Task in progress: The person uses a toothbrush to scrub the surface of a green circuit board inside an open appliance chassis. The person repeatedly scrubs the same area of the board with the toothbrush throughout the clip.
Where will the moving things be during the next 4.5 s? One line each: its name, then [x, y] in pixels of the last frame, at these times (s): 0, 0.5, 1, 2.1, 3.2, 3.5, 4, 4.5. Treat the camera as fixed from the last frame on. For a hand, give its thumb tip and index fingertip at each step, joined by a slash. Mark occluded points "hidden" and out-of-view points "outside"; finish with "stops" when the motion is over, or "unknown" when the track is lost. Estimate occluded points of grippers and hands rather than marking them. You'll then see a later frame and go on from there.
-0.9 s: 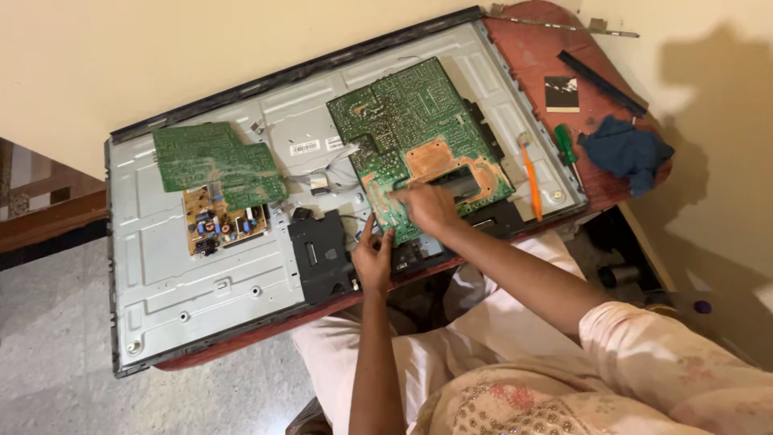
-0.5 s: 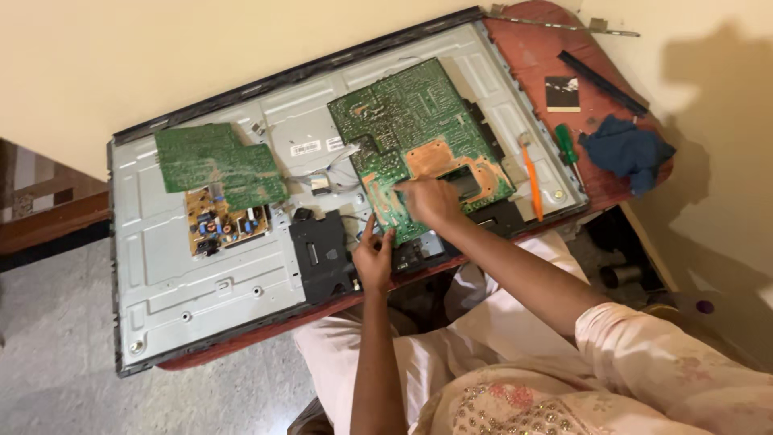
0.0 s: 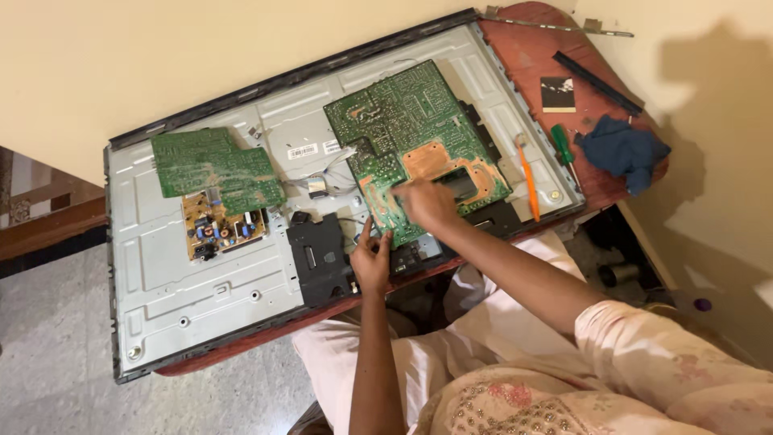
small scrubbing brush: [396, 191] [397, 194] [399, 198] [398, 200] [399, 196] [407, 200] [400, 203] [396, 208]
right hand: [404, 196]/[391, 194] [409, 197]/[391, 194] [409, 205]/[396, 201] stops

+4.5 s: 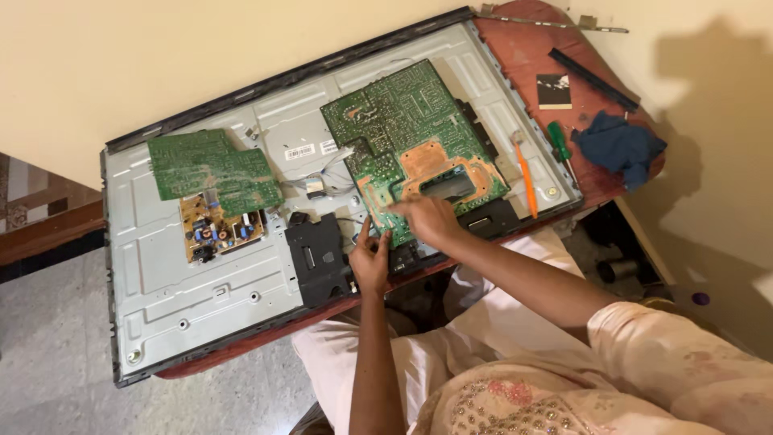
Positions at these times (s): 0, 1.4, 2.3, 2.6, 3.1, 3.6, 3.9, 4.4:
small scrubbing brush: [394, 208] [405, 212] [406, 220] [402, 215] [401, 219] stops
right hand: [408, 209]/[389, 203] [420, 218]/[398, 212] [419, 224]/[401, 219] [411, 220]/[398, 215] [411, 219]/[393, 214] [413, 227]/[396, 224] stops

